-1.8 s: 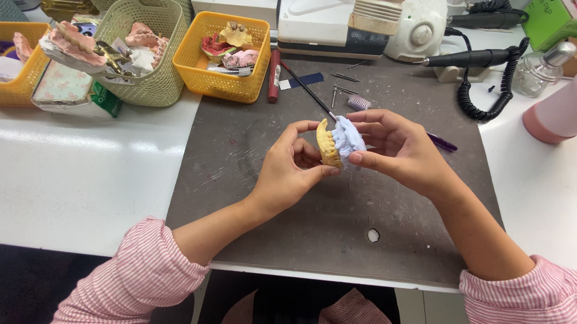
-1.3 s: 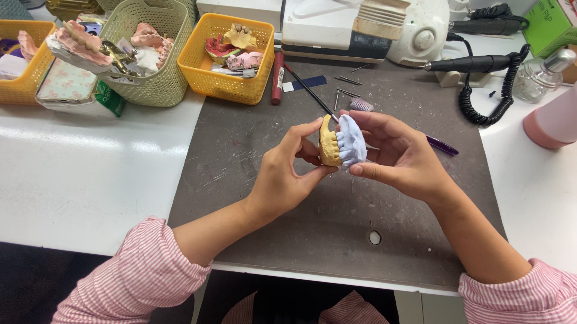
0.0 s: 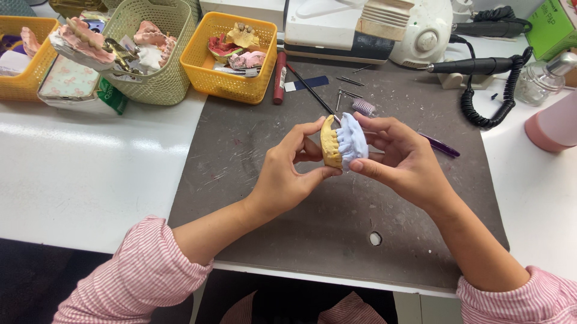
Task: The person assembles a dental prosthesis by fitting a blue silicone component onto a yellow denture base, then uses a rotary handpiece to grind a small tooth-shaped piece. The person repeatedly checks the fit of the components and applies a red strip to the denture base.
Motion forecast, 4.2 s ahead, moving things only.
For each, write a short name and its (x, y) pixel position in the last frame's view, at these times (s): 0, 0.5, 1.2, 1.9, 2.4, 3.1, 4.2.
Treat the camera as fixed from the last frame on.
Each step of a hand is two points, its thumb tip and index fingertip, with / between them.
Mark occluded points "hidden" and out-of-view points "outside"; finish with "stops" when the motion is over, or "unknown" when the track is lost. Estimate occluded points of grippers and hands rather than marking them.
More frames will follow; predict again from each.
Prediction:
yellow lower dental cast: (330, 144) (329, 149) (339, 179) (310, 131) (324, 146) (337, 165) (339, 166)
pale blue upper dental cast: (352, 140) (347, 141) (342, 161) (305, 117) (316, 131) (335, 143) (334, 142)
small blue articulating paper piece: hidden hidden (354, 125) (354, 125) (354, 138) (354, 159) (350, 158)
left hand: (337, 173)/(326, 122) (332, 166)/(330, 138) (334, 195)/(344, 129) (320, 144)/(297, 118) (331, 157)/(320, 111) (344, 180)/(353, 147) (344, 183)/(358, 139)
right hand: (353, 167)/(353, 119) (350, 148)/(355, 123) (342, 189)/(338, 146) (372, 123)/(366, 115) (359, 128)/(359, 120) (359, 166)/(364, 156) (360, 166)/(359, 154)

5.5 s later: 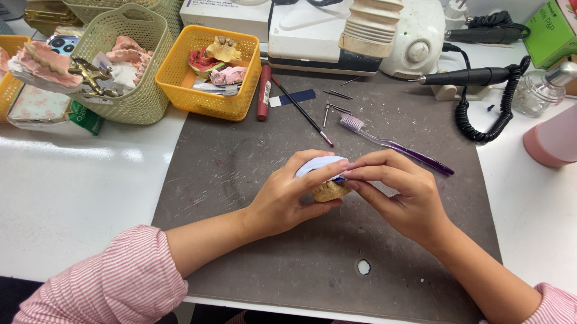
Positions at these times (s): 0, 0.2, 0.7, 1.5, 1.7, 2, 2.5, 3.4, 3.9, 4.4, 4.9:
yellow lower dental cast: (331, 191) (334, 191) (329, 194) (325, 179) (322, 181) (323, 182) (320, 184) (326, 184) (317, 169) (312, 163) (316, 169)
pale blue upper dental cast: (320, 167) (326, 171) (324, 170) (320, 161) (323, 163) (324, 165) (327, 164) (331, 166) (319, 153) (308, 150) (314, 158)
small blue articulating paper piece: (340, 180) (339, 181) (338, 183) (339, 201) (339, 201) (339, 201) (339, 201) (339, 201) (336, 199) (333, 177) (323, 168)
left hand: (334, 208)/(342, 165) (335, 208)/(334, 156) (335, 210)/(340, 168) (330, 197)/(333, 152) (331, 196)/(334, 149) (335, 201)/(337, 149) (332, 202)/(339, 150) (327, 196)/(336, 151) (309, 174)/(322, 144) (319, 174)/(308, 135) (321, 177)/(327, 146)
right hand: (353, 186)/(349, 173) (348, 201)/(349, 173) (349, 205)/(348, 184) (343, 195)/(340, 172) (341, 201)/(334, 177) (339, 189)/(337, 174) (339, 190)/(335, 176) (344, 191)/(349, 176) (344, 204)/(338, 192) (342, 183)/(334, 172) (338, 177)/(332, 169)

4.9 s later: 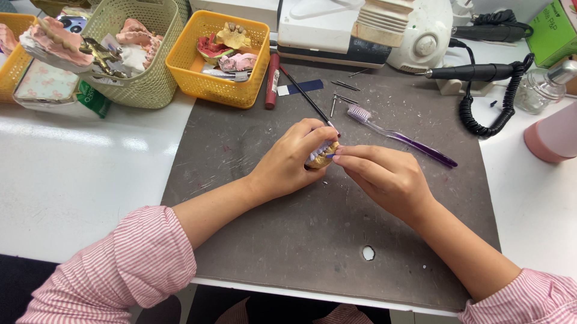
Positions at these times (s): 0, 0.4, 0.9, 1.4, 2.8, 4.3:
yellow lower dental cast: (322, 158) (322, 162) (323, 162) (324, 163) (335, 182) (307, 148)
pale blue upper dental cast: (320, 148) (323, 151) (324, 149) (327, 146) (335, 161) (325, 151)
small blue articulating paper piece: (331, 157) (328, 154) (328, 157) (328, 155) (347, 178) hidden
left hand: (326, 167)/(334, 136) (329, 168)/(334, 137) (332, 175)/(336, 135) (334, 172)/(337, 129) (336, 191)/(350, 117) (333, 166)/(329, 143)
right hand: (344, 166)/(339, 158) (344, 162)/(338, 155) (342, 165)/(337, 158) (342, 165)/(336, 158) (345, 185)/(344, 151) (328, 187)/(329, 147)

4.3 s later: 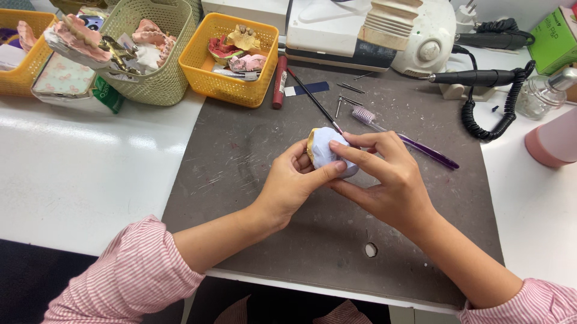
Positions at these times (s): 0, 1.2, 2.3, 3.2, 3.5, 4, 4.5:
yellow lower dental cast: (312, 146) (349, 189) (331, 185) (333, 186) (331, 186) (334, 182) (336, 177)
pale blue upper dental cast: (330, 149) (353, 169) (335, 162) (334, 162) (333, 161) (334, 160) (340, 158)
small blue articulating paper piece: hidden (366, 186) (345, 177) (345, 178) (344, 181) (353, 174) hidden
left hand: (337, 164)/(334, 143) (342, 206)/(351, 145) (333, 191)/(324, 151) (335, 192)/(322, 152) (335, 192)/(321, 151) (332, 191)/(322, 151) (329, 185)/(339, 143)
right hand: (332, 185)/(334, 145) (347, 197)/(359, 149) (352, 190)/(353, 174) (355, 189)/(357, 172) (354, 192)/(359, 176) (362, 180)/(368, 171) (348, 190)/(351, 142)

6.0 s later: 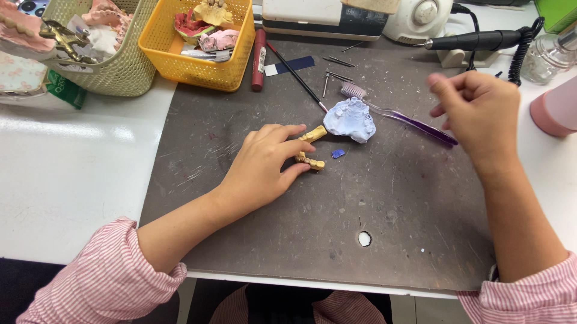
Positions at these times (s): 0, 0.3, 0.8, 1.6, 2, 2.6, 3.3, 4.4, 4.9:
yellow lower dental cast: (309, 146) (303, 137) (299, 132) (299, 130) (299, 130) (300, 123) (306, 133) stops
black rotary handpiece with coiled cord: (476, 40) (476, 40) (482, 42) outside outside (514, 192) (541, 281) (447, 254) (438, 254)
small tooth-shaped crown: hidden hidden hidden hidden hidden hidden (363, 166) (354, 208) (353, 214)
left hand: (304, 169)/(308, 151) (300, 155)/(297, 148) (300, 154)/(296, 147) (300, 149)/(299, 143) (298, 147)/(298, 144) (300, 138)/(297, 132) (361, 178)/(356, 166) (358, 223)/(346, 203) (356, 229)/(350, 206)
right hand: (434, 80)/(436, 92) (526, 46)/(506, 60) (468, 22)/(463, 39) (544, 61)/(520, 77) (480, 122)/(476, 107) (405, 134)/(398, 117) (394, 191)/(408, 176) (390, 251)/(412, 234) (386, 253)/(405, 237)

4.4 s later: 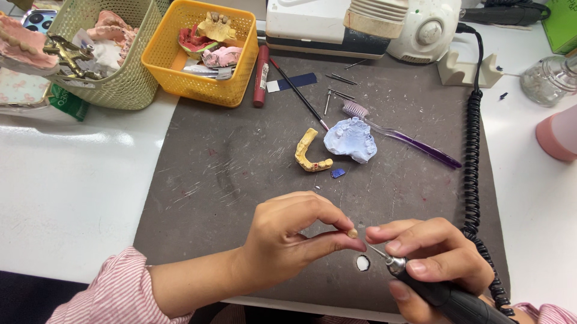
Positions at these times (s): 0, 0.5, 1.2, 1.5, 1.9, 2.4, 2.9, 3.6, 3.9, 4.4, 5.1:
black rotary handpiece with coiled cord: (446, 295) (439, 295) (438, 290) (439, 282) (441, 283) (438, 285) (438, 287) stops
right hand: (389, 278)/(411, 263) (384, 280)/(404, 265) (379, 269)/(394, 248) (378, 269)/(392, 244) (378, 269)/(390, 244) (378, 268)/(390, 247) (377, 269)/(389, 248) (374, 269)/(387, 247) stops

